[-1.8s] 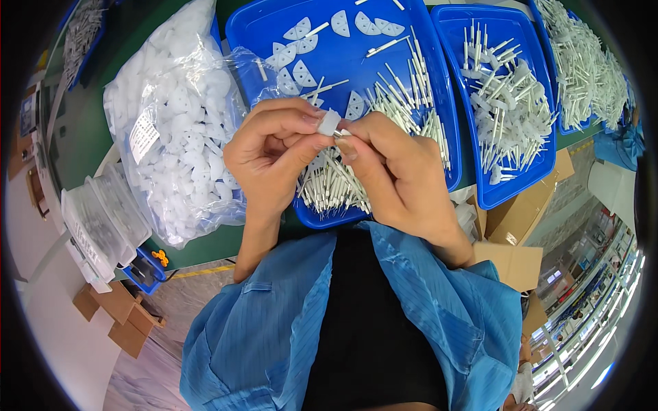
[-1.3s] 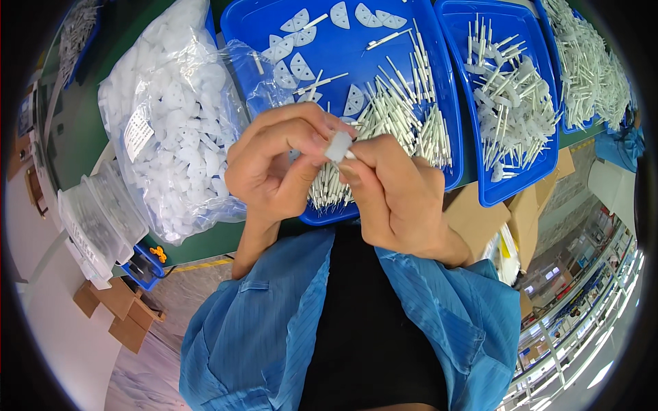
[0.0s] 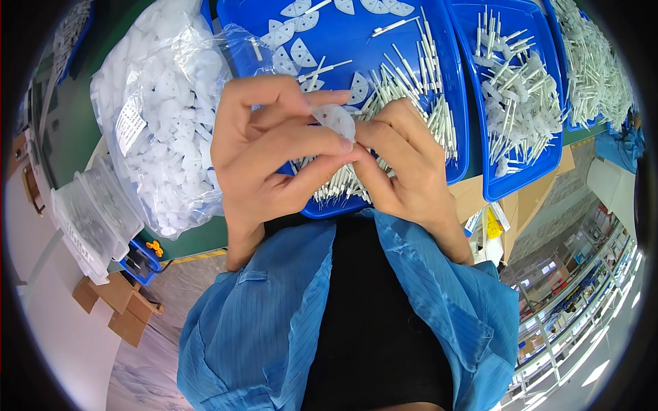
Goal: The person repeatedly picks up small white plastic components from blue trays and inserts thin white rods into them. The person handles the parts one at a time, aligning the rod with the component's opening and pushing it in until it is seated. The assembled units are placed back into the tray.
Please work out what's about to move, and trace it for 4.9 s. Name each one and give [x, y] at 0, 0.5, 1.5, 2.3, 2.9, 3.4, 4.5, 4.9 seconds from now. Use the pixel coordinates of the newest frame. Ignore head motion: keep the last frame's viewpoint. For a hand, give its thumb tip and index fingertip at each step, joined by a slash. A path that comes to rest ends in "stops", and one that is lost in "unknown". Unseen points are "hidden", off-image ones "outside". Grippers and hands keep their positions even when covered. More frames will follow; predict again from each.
white semicircular plastic plate: [335, 121] [349, 155] [288, 142] [356, 135] [371, 138] [294, 103] [321, 94] [327, 102]
thin white rod: hidden hidden hidden hidden hidden [311, 163] [316, 145] [319, 149]
thin white rod: hidden hidden hidden hidden hidden hidden [355, 111] [345, 122]
left hand: [353, 149]/[347, 137] [361, 169]/[351, 180] [293, 143]/[231, 139] [360, 150]/[319, 132] [377, 168]/[369, 168] [268, 129]/[262, 85] [298, 100]/[301, 78] [302, 111]/[306, 85]
right hand: [354, 153]/[354, 136] [354, 140]/[359, 163] [331, 150]/[320, 173] [386, 148]/[356, 169] [389, 157]/[364, 158] [352, 120]/[357, 107] [357, 127]/[357, 112] [353, 133]/[352, 136]

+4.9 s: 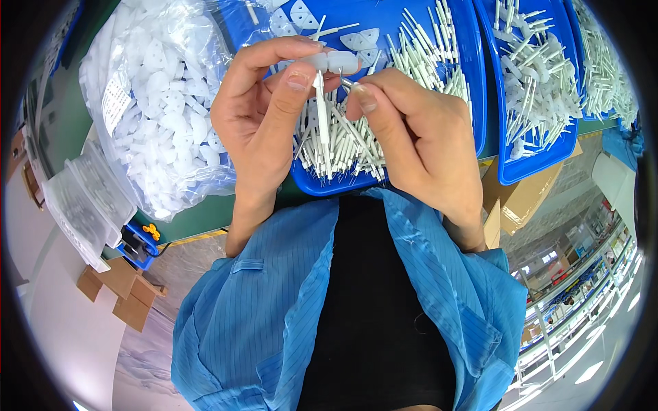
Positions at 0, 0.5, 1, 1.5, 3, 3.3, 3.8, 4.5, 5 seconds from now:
white semicircular plastic plate: [331, 63] [343, 65] [349, 61] [356, 61] [298, 39] [310, 44] [328, 55] [291, 67] [321, 84]
thin white rod: [322, 116] [331, 118] [336, 115] [347, 117] [293, 100] [307, 103] [320, 111] [320, 127] hidden
thin white rod: [352, 86] [395, 104] [375, 87] [397, 121] [334, 91] [353, 90] [364, 112] [318, 80] [338, 103]
left hand: [302, 72]/[307, 44] [313, 79]/[313, 48] [313, 77]/[312, 53] [330, 82]/[316, 51] [252, 54]/[257, 35] [270, 61]/[275, 42] [297, 78]/[278, 54] [297, 106]/[248, 70] [329, 151]/[272, 83]
right hand: [361, 99]/[359, 103] [372, 99]/[370, 107] [377, 106]/[372, 103] [372, 114]/[373, 103] [330, 97]/[329, 70] [334, 96]/[346, 88] [343, 98]/[342, 88] [317, 101]/[313, 89] [323, 114]/[329, 86]

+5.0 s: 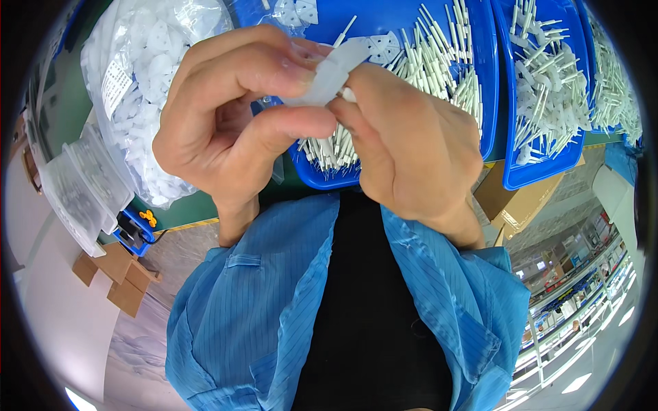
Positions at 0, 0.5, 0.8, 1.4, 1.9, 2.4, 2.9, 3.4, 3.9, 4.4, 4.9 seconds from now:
white semicircular plastic plate: [333, 74] [330, 73] [344, 67] [361, 80] [352, 77] [364, 77] [265, 39] [305, 40] [315, 44] [332, 58] [330, 73]
thin white rod: hidden hidden hidden hidden hidden hidden [275, 113] [298, 115] [315, 115] [333, 116] [351, 134]
thin white rod: [349, 95] [357, 90] [358, 86] hidden hidden hidden [281, 102] [307, 106] [327, 107] [345, 110] [358, 131]
thin white rod: hidden hidden hidden hidden hidden hidden hidden [351, 69] [382, 108] [397, 118] [358, 80]
left hand: [339, 146]/[280, 70] [343, 129]/[279, 64] [355, 137]/[297, 70] [342, 107]/[321, 74] [340, 95]/[331, 69] [359, 95]/[343, 80] [226, 64]/[235, 30] [273, 58]/[273, 28] [299, 66]/[287, 37] [324, 75]/[309, 44] [333, 101]/[306, 61]
right hand: [332, 105]/[340, 76] [345, 95]/[349, 71] [352, 89]/[354, 73] [359, 113]/[361, 78] [358, 87]/[356, 71] [361, 74]/[358, 77] [363, 78]/[344, 62] [343, 88]/[354, 75] [343, 90]/[364, 85] [368, 101]/[372, 94] [357, 101]/[349, 92]

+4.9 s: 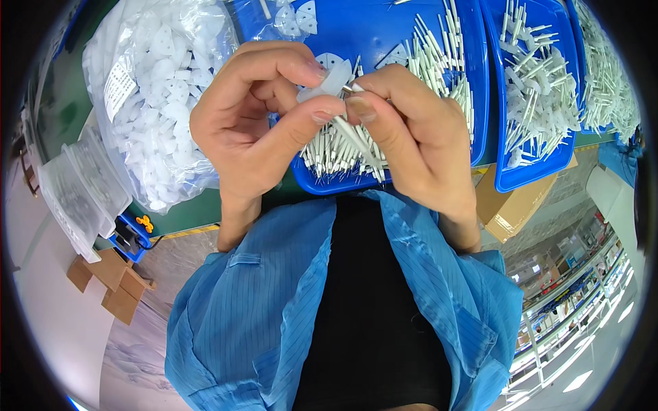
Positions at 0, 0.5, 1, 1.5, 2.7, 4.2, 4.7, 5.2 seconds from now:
white semicircular plastic plate: [331, 81] [336, 100] [341, 111] [389, 106] hidden hidden hidden hidden
thin white rod: [351, 140] [330, 162] hidden hidden hidden hidden hidden hidden
thin white rod: [357, 137] [336, 161] hidden hidden hidden hidden hidden hidden
thin white rod: [358, 88] [354, 111] [363, 118] hidden hidden hidden hidden hidden
white semicircular plastic plate: hidden hidden hidden hidden [315, 59] [346, 70] [353, 110] [361, 104]
thin white rod: hidden hidden hidden hidden hidden [368, 88] [367, 125] hidden
left hand: [333, 108]/[309, 70] [336, 123]/[317, 85] [345, 132]/[318, 98] [379, 147]/[342, 118] [306, 66]/[302, 34] [335, 94]/[314, 67] [341, 109]/[322, 96] [365, 134]/[341, 84]
right hand: [356, 109]/[349, 100] [334, 126]/[350, 106] [351, 128]/[355, 101] [451, 98]/[423, 89] [538, 27]/[543, 23] [368, 107]/[363, 99] [356, 134]/[359, 122] [359, 130]/[365, 107]

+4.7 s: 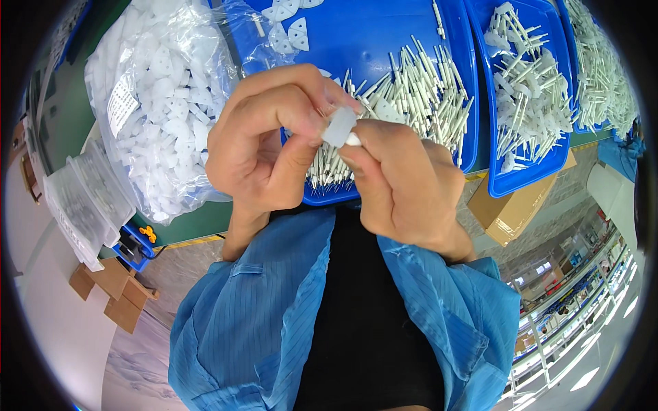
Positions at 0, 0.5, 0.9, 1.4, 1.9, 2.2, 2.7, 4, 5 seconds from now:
white semicircular plastic plate: [339, 126] [348, 119] [359, 108] [349, 95] [324, 72] [334, 81] [337, 87] [350, 92] [356, 122]
thin white rod: [354, 140] hidden hidden hidden [321, 124] [347, 141] [340, 147] hidden hidden
thin white rod: hidden hidden hidden hidden [392, 131] [361, 106] [384, 144] [398, 104] [407, 106]
left hand: [329, 126]/[310, 114] [354, 148]/[328, 102] [362, 132]/[360, 129] [337, 108]/[337, 77] [294, 84]/[308, 55] [311, 102]/[313, 69] [311, 102]/[314, 70] [336, 119]/[278, 75] [358, 146]/[285, 129]
right hand: [343, 148]/[345, 137] [348, 144]/[353, 122] [362, 129]/[361, 133] [430, 79]/[442, 77] [353, 127]/[391, 98] [348, 121]/[365, 108] [352, 133]/[369, 130] [366, 118]/[360, 108] [376, 116]/[372, 138]

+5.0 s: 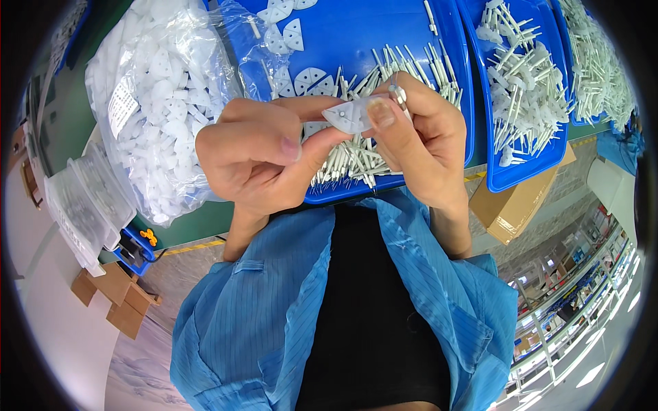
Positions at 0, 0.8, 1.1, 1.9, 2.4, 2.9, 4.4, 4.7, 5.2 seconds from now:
white semicircular plastic plate: [350, 116] [351, 119] [350, 115] [342, 126] [353, 117] [310, 90] [333, 105] [350, 126] [351, 121]
thin white rod: hidden hidden hidden hidden hidden [304, 146] [326, 163] hidden hidden
thin white rod: [400, 100] [400, 101] [402, 100] [394, 113] [394, 126] [338, 119] [342, 119] [365, 144] hidden
left hand: [352, 141]/[279, 123] [347, 130]/[300, 116] [351, 132]/[289, 123] [349, 138]/[297, 69] [341, 146]/[314, 114] [295, 104]/[277, 84] [321, 127]/[301, 96] [353, 163]/[317, 109] [357, 153]/[338, 101]
right hand: [369, 111]/[366, 133] [363, 111]/[374, 135] [367, 108]/[378, 138] [356, 116]/[365, 132] [359, 136]/[371, 102] [333, 138]/[345, 128] [325, 133]/[342, 117] [331, 146]/[352, 122] [344, 147]/[350, 122]

